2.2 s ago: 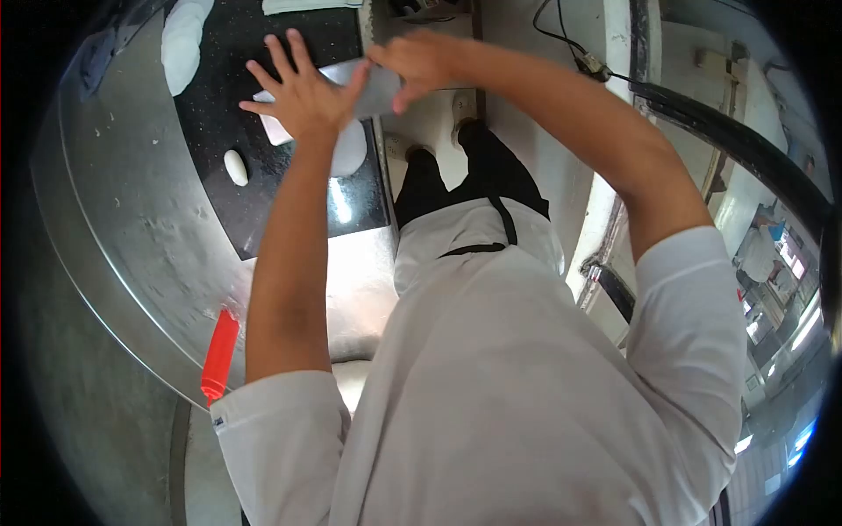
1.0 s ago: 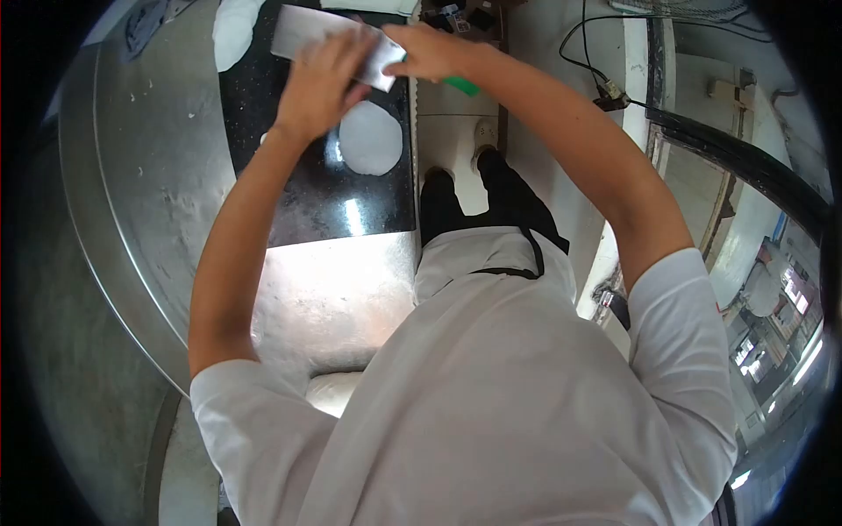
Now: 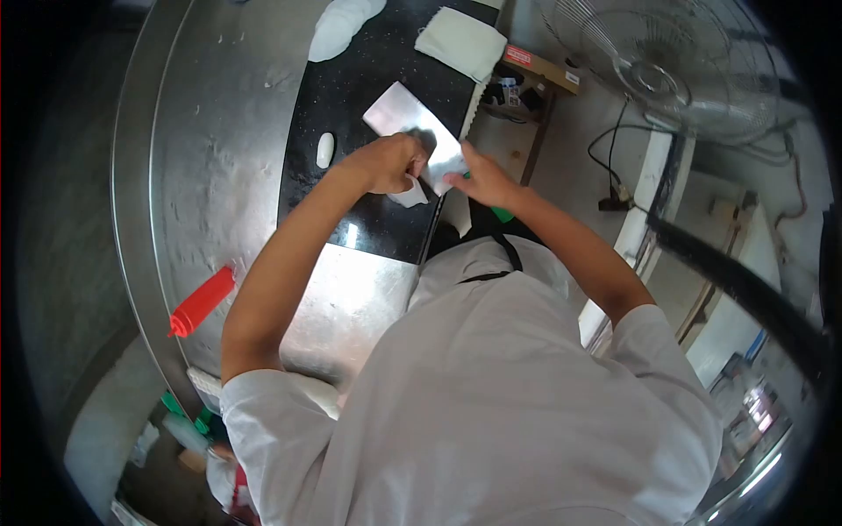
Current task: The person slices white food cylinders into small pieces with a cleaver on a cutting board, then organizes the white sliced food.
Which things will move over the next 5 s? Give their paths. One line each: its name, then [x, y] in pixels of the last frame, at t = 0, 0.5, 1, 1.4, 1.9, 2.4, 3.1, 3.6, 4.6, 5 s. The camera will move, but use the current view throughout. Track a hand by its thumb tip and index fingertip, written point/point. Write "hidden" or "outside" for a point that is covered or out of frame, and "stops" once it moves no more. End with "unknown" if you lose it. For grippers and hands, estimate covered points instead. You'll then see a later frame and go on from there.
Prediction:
green-handled cleaver: [418, 134] [419, 139] [415, 125] [401, 98] [351, 133] [337, 161] [510, 136] [507, 66] [509, 165] [418, 200]
white dough cylinder: [325, 150] [325, 150] [325, 150] [327, 153] [322, 175] [324, 180] [320, 167] stops
round white dough wrapper: [409, 192] [380, 36] [296, 71] hidden hidden hidden hidden hidden hidden hidden
left hand: [403, 185]/[405, 177] [366, 34]/[365, 30] [308, 60]/[278, 75] [344, 169]/[322, 169] [330, 190]/[314, 190] [321, 190]/[308, 188] [407, 188]/[404, 172] [459, 144]/[423, 111] [447, 148]/[408, 111] [441, 185]/[411, 136]
right hand: [446, 183]/[458, 161] [464, 149]/[462, 126] [468, 130]/[462, 108] [443, 105]/[441, 94] [398, 135]/[398, 114] [389, 155]/[377, 140] [513, 185]/[529, 178] [523, 101]/[519, 111] [516, 192]/[525, 210] [445, 217]/[456, 190]

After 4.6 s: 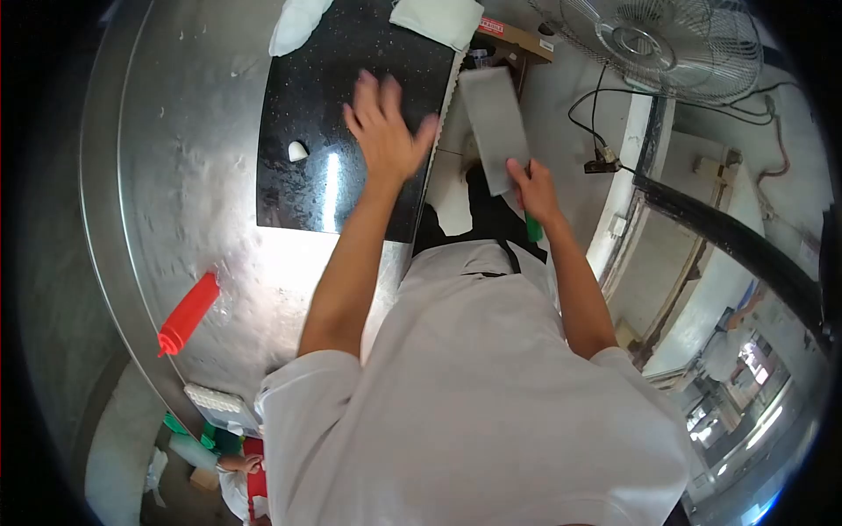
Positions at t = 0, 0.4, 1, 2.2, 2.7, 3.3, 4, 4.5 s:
green-handled cleaver: [496, 131] [404, 175] [399, 159] [416, 112] [418, 97] [404, 123] [419, 138] [411, 197]
round white dough wrapper: hidden hidden hidden [415, 145] [415, 145] [415, 145] [400, 156] [361, 112]
left hand: [432, 118]/[389, 82] [427, 158]/[391, 109] [432, 166]/[429, 98] [451, 104]/[420, 43] [449, 89]/[424, 30] [432, 112]/[426, 53] [400, 133]/[415, 124] [357, 88]/[360, 82]
right hand: [506, 158]/[515, 177] [434, 190]/[443, 162] [425, 211]/[440, 171] [457, 146]/[459, 103] [460, 128]/[457, 85] [433, 163]/[448, 128] [436, 174]/[442, 150] [447, 231]/[455, 206]

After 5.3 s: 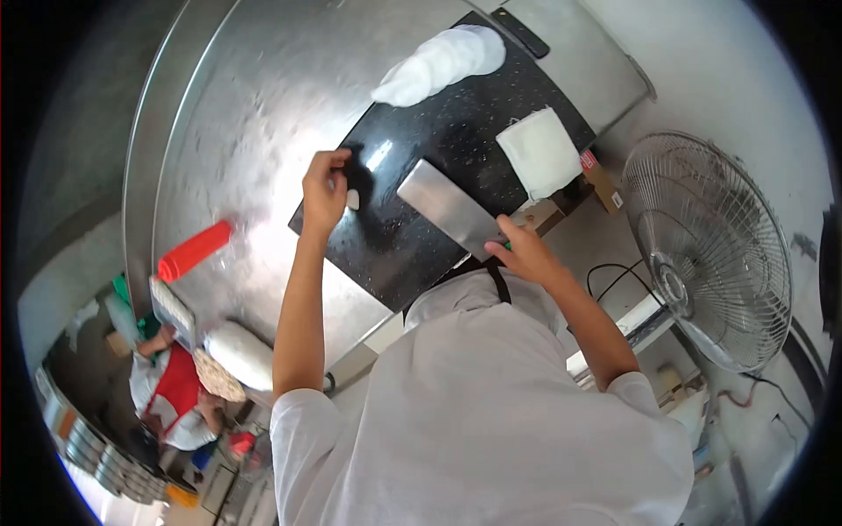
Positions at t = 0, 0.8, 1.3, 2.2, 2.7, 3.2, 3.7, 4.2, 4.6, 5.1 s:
green-handled cleaver: [454, 212] [446, 241] [392, 233] [546, 280] [570, 237] [560, 162] [500, 276] [410, 264] [431, 227] [449, 224]
white dough cylinder: [353, 199] [383, 239] [373, 236] hidden hidden [359, 223] stops
left hand: [342, 172]/[347, 153] [381, 248]/[385, 241] [371, 235]/[368, 229] [410, 255]/[404, 239] [469, 272]/[464, 217] [471, 277]/[457, 224] [379, 216]/[396, 212] [442, 264]/[436, 217] [465, 232]/[484, 182] [472, 240]/[512, 197]
right hand: [488, 246]/[499, 232] [457, 291]/[474, 279] [424, 272]/[433, 264] [524, 310]/[532, 308] [554, 270]/[553, 270] [549, 192]/[550, 199] [494, 304]/[500, 302] [430, 302]/[455, 278] [434, 276]/[468, 253] [442, 272]/[480, 249]

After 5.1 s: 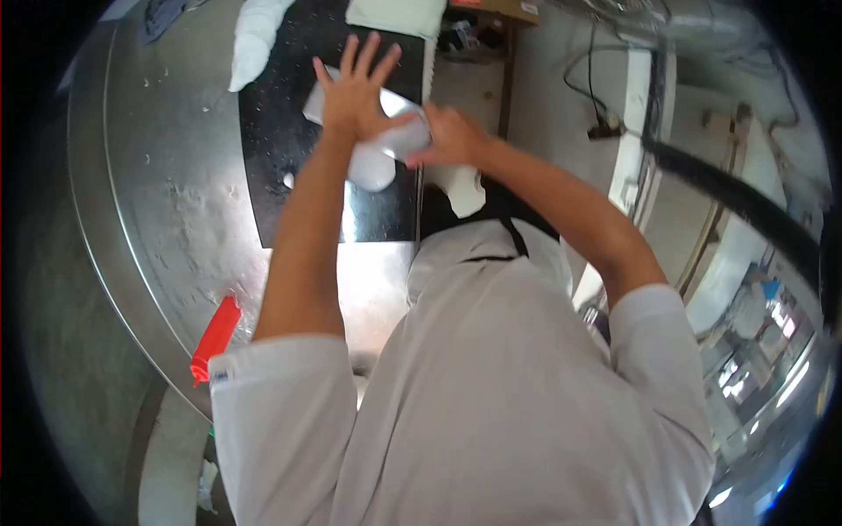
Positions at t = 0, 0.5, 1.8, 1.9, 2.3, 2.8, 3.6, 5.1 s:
green-handled cleaver: [375, 116] [387, 126] [378, 143] [375, 127] [381, 124] [365, 79] [402, 198] [345, 141]
round white dough wrapper: [371, 167] [371, 167] [371, 167] [371, 167] [371, 167] [371, 167] [306, 135] hidden
left hand: [410, 111]/[400, 45] [423, 114]/[395, 55] [415, 132]/[404, 71] [414, 122]/[401, 58] [424, 123]/[426, 56] [378, 150]/[413, 117] [310, 122]/[308, 118] [233, 136]/[225, 139]
right hand: [410, 162]/[428, 116] [434, 159]/[440, 109] [425, 171]/[430, 124] [417, 171]/[425, 123] [424, 160]/[433, 112] [402, 111]/[408, 86] [445, 226]/[450, 199] outside

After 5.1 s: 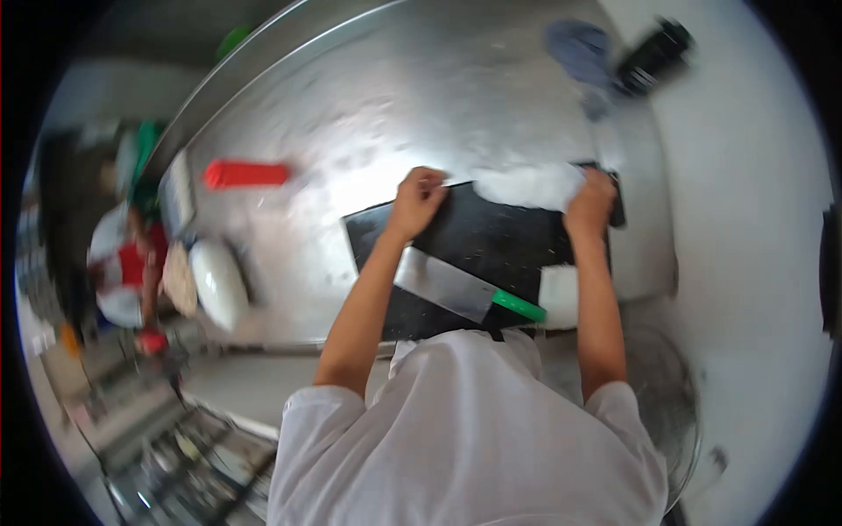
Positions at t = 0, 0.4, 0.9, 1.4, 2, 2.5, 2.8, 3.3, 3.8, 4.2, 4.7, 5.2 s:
stack of white dough wrappers: [530, 185] [530, 185] [530, 185] [530, 185] [530, 185] [530, 185] [535, 184] [535, 185] [479, 182] [347, 225] [244, 230] [190, 186]
left hand: [442, 190]/[439, 178] [421, 210]/[416, 195] [417, 233]/[411, 217] [407, 244]/[404, 227] [405, 251]/[403, 237] [409, 250]/[407, 233] [410, 247]/[408, 232] [408, 246]/[408, 230] [391, 214]/[382, 191] [300, 287]/[312, 259] [238, 322]/[246, 314] [231, 324]/[236, 318]
right hand: [582, 185]/[587, 170] [600, 182]/[600, 165] [575, 178]/[589, 178] [595, 180]/[599, 171] [581, 198]/[592, 179] [589, 195]/[595, 185] [592, 188]/[598, 187] [589, 177]/[587, 174] [526, 144]/[473, 137] [310, 233]/[311, 179] [212, 242]/[215, 228] [206, 207]/[211, 191]

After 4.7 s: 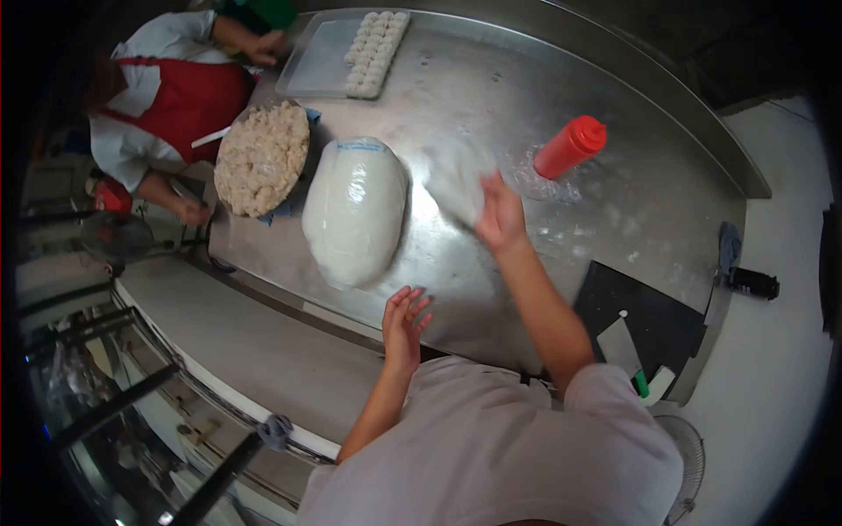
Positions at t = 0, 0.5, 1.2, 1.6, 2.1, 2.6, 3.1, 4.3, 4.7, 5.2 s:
green-handled cleaver: [620, 351] [620, 351] [610, 343] [618, 344] [650, 335] [639, 352] [600, 374] [650, 337] [686, 297] [687, 277]
stack of white dough wrappers: [457, 178] [374, 54] [374, 54] [374, 54] [374, 54] hidden hidden hidden hidden hidden
left hand: [404, 297]/[408, 287] [374, 289]/[378, 282] [592, 363]/[600, 360] [620, 315]/[627, 312] [631, 330]/[637, 319] [607, 353]/[617, 348] [620, 397]/[620, 389] [630, 364]/[616, 348] [679, 347]/[660, 346] [686, 319]/[670, 311]
right hand: [482, 177]/[474, 156] [447, 111]/[460, 99] [636, 386]/[649, 369] [635, 383]/[645, 372] [639, 374]/[641, 368] [627, 378]/[625, 378] [598, 408]/[603, 401] [648, 366]/[645, 357] [697, 341]/[704, 340] [711, 336]/[701, 340]

